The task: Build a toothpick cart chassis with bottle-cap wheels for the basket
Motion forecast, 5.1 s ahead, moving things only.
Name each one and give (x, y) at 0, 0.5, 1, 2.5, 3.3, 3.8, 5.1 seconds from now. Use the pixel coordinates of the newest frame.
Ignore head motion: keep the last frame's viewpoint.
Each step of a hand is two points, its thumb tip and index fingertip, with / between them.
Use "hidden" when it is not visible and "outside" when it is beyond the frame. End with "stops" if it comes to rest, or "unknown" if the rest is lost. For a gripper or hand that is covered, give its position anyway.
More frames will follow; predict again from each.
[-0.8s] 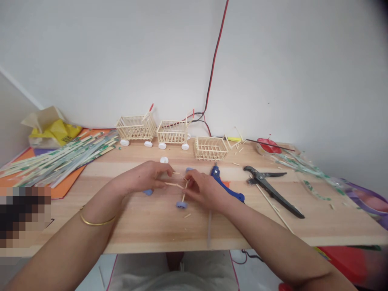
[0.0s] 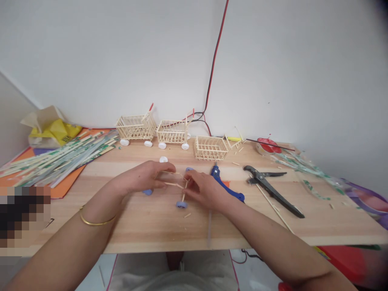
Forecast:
left hand: (165, 184)/(174, 174) (165, 185)/(174, 175) (165, 184)/(174, 175) (164, 184)/(173, 176) (165, 186)/(172, 173) (163, 158)/(167, 151) (160, 163)/(166, 160)

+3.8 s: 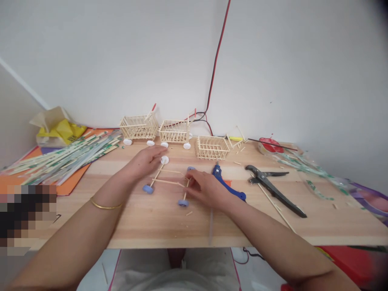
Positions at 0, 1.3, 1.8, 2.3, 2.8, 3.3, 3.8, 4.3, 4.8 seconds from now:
left hand: (166, 157)/(170, 150) (162, 162)/(168, 159) (162, 162)/(167, 160) (162, 162)/(166, 162) (163, 162)/(163, 162) (162, 162)/(163, 163) (161, 162)/(162, 162) (164, 164)/(167, 160) (162, 163)/(166, 161)

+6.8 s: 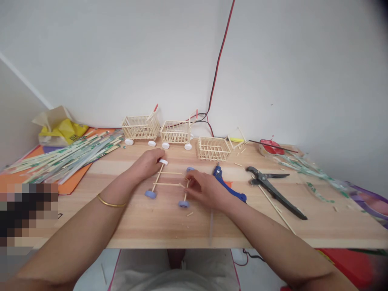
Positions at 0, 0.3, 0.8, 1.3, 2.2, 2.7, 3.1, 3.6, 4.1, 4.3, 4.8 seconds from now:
left hand: (161, 163)/(163, 165) (161, 162)/(162, 165) (161, 162)/(162, 164) (163, 163)/(168, 162) (166, 160)/(166, 154) (175, 183)/(180, 171) (177, 182)/(180, 176) (176, 182)/(178, 174) (175, 182)/(176, 185) (176, 180)/(177, 184) (177, 180)/(176, 184)

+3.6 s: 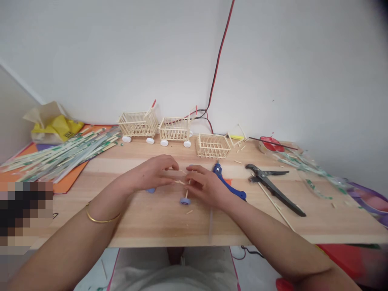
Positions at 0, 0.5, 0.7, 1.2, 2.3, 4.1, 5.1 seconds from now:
left hand: (175, 180)/(178, 172) (174, 180)/(175, 183) (175, 178)/(176, 182) (177, 178)/(176, 182) (161, 159)/(155, 165) (153, 141)/(146, 152) (152, 140)/(149, 152)
right hand: (188, 187)/(186, 183) (188, 185)/(184, 185) (188, 185)/(184, 185) (187, 185)/(183, 185) (204, 166)/(203, 164) (221, 138)/(225, 151) (251, 145)/(246, 143)

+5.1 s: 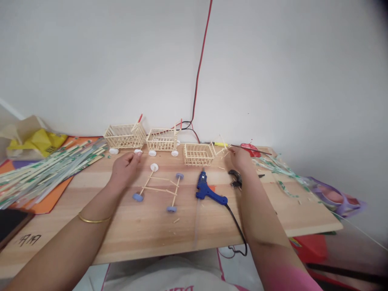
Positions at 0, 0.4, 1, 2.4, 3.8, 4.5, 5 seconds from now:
short wooden stick: hidden hidden (164, 172) (153, 176) (156, 177) (149, 167) (149, 163)
left hand: (141, 154)/(137, 166) (141, 155)/(135, 166) (159, 172)/(160, 176) (151, 180)/(146, 185) (155, 181)/(149, 185) (151, 164)/(150, 171) (153, 167)/(150, 165)
right hand: (232, 153)/(228, 151) (228, 158)/(227, 159) (174, 175)/(167, 172) (163, 175)/(157, 176) (164, 173)/(159, 174) (198, 167)/(194, 168) (213, 197)/(209, 191)

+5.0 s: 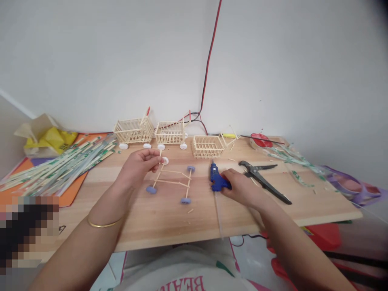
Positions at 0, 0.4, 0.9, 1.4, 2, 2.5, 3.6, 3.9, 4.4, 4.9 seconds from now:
blue hot glue gun: (218, 179) (202, 167) (199, 169) (200, 170) (200, 170) (201, 169) (199, 176) (198, 177) (197, 177) (220, 170)
short wooden stick: (161, 156) (171, 162) (170, 163) (171, 163) (171, 163) (169, 163) (166, 160) (166, 160) (166, 161) (164, 159)
left hand: (165, 159)/(161, 158) (173, 165)/(170, 168) (171, 164)/(170, 168) (172, 165)/(172, 168) (172, 166)/(172, 169) (171, 164)/(170, 167) (167, 160)/(166, 162) stops
right hand: (226, 188)/(221, 182) (198, 181)/(200, 175) (192, 180)/(200, 180) (192, 180)/(201, 181) (192, 178)/(202, 180) (194, 178)/(201, 179) (192, 188)/(200, 186) (191, 189)/(200, 187) (189, 188)/(200, 186) (219, 181)/(224, 175)

